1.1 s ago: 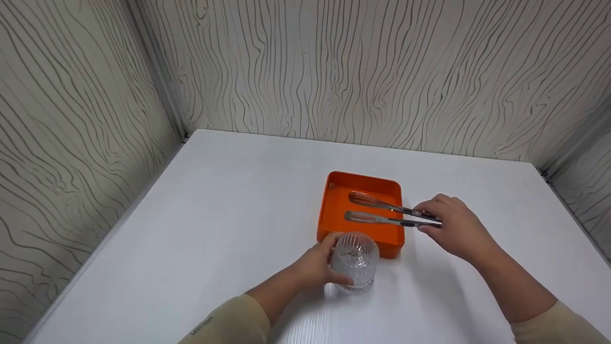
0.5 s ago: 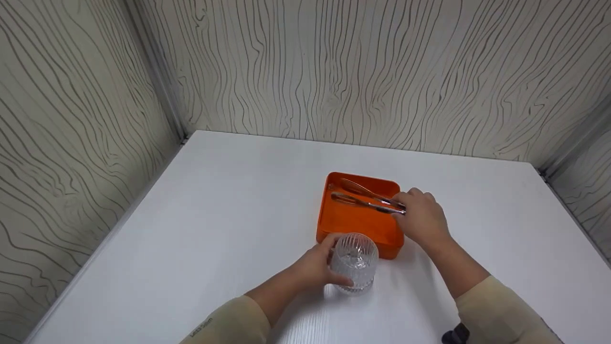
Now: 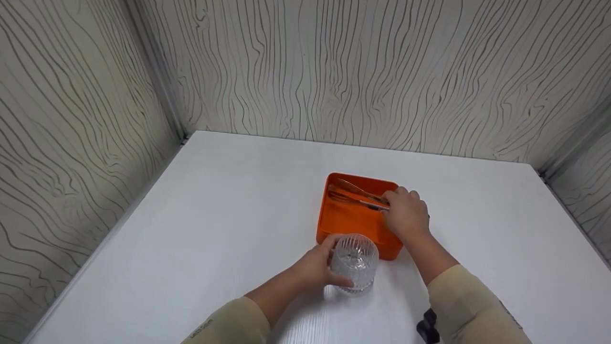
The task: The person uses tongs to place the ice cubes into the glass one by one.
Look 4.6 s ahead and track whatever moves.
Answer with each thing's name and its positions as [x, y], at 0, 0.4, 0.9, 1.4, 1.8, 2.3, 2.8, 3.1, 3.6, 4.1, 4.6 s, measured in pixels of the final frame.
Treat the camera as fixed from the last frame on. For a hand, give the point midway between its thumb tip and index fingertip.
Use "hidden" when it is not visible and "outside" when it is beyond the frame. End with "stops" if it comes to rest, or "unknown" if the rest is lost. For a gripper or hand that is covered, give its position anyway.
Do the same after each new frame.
metal tongs: [370, 200] [368, 200] [367, 199] [367, 198] [367, 198] [366, 198] [370, 200] [376, 199] [388, 200] [398, 211] [409, 227]
clear ice cube: [331, 187] [331, 187] [331, 187] [333, 188] [333, 189] [331, 189] [333, 192] [335, 193] [344, 192] [349, 204] [356, 222]
right hand: [390, 214] [387, 212] [385, 211] [386, 209] [386, 209] [384, 210] [391, 214] [398, 213] [412, 216] [427, 228] [442, 244]

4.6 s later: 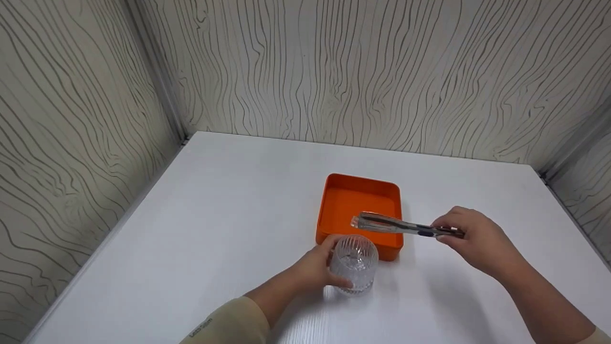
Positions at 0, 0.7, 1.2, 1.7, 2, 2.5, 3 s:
metal tongs: [408, 227] [406, 241] [407, 237] [418, 222] [433, 212] [447, 217] [442, 226]
clear ice cube: [355, 223] [357, 249] hidden hidden hidden hidden hidden
right hand: [441, 244] [437, 255] [437, 253] [449, 242] [462, 237] [475, 247] [468, 255]

